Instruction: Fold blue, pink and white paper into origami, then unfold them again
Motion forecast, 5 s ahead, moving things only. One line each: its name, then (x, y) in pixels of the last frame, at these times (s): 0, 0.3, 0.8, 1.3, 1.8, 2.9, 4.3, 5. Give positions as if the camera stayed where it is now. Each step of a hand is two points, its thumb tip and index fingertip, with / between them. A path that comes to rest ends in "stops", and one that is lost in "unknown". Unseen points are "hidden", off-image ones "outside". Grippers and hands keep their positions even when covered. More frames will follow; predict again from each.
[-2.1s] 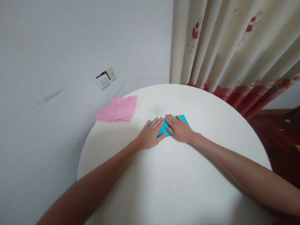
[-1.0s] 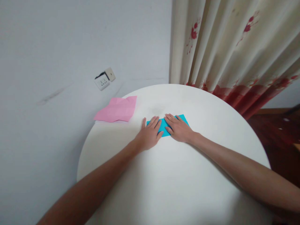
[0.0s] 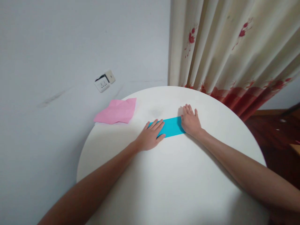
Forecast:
blue paper sheet: (168, 127) (168, 127) (168, 127) (168, 127) (168, 127) (168, 127) (164, 129) (164, 135)
left hand: (165, 135)/(165, 123) (162, 129)/(163, 120) (164, 132)/(163, 121) (164, 134)/(165, 122) (164, 131)/(161, 121) (163, 134)/(163, 123) (160, 128)/(161, 129) (168, 136)/(166, 124)
right hand: (182, 116)/(182, 108) (166, 129)/(164, 120) (169, 125)/(170, 115) (179, 116)/(177, 109) (166, 129)/(165, 119) (182, 117)/(182, 110) (170, 134)/(169, 136) (178, 122)/(177, 116)

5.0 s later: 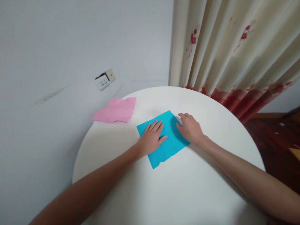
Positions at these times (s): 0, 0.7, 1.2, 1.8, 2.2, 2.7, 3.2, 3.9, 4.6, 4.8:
blue paper sheet: (163, 136) (166, 140) (165, 141) (163, 144) stops
left hand: (167, 137)/(165, 125) (163, 132)/(162, 121) (162, 132)/(161, 121) (164, 134)/(164, 124) stops
right hand: (177, 123)/(176, 117) (166, 130)/(164, 120) (167, 128)/(165, 119) (165, 130)/(165, 120) (175, 121)/(175, 114) (172, 121)/(169, 116) unknown

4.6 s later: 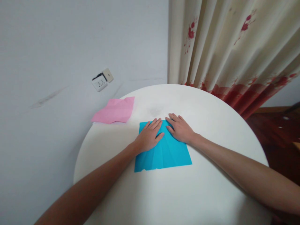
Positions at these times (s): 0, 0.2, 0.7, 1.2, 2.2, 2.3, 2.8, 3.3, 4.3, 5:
right hand: (167, 126)/(166, 118) (167, 127)/(166, 118) (175, 122)/(172, 118) (175, 125)/(176, 122) (167, 133)/(165, 134) (168, 132)/(165, 129) (175, 126)/(171, 117) (166, 130)/(166, 119) (170, 132)/(170, 117) (176, 118)/(174, 112)

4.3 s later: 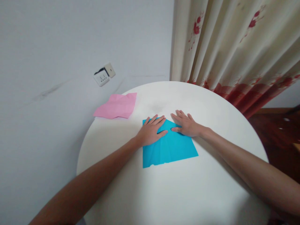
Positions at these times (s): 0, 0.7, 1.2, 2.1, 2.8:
right hand: (172, 129)/(172, 114) (178, 116)/(176, 109) (171, 120)/(172, 111) stops

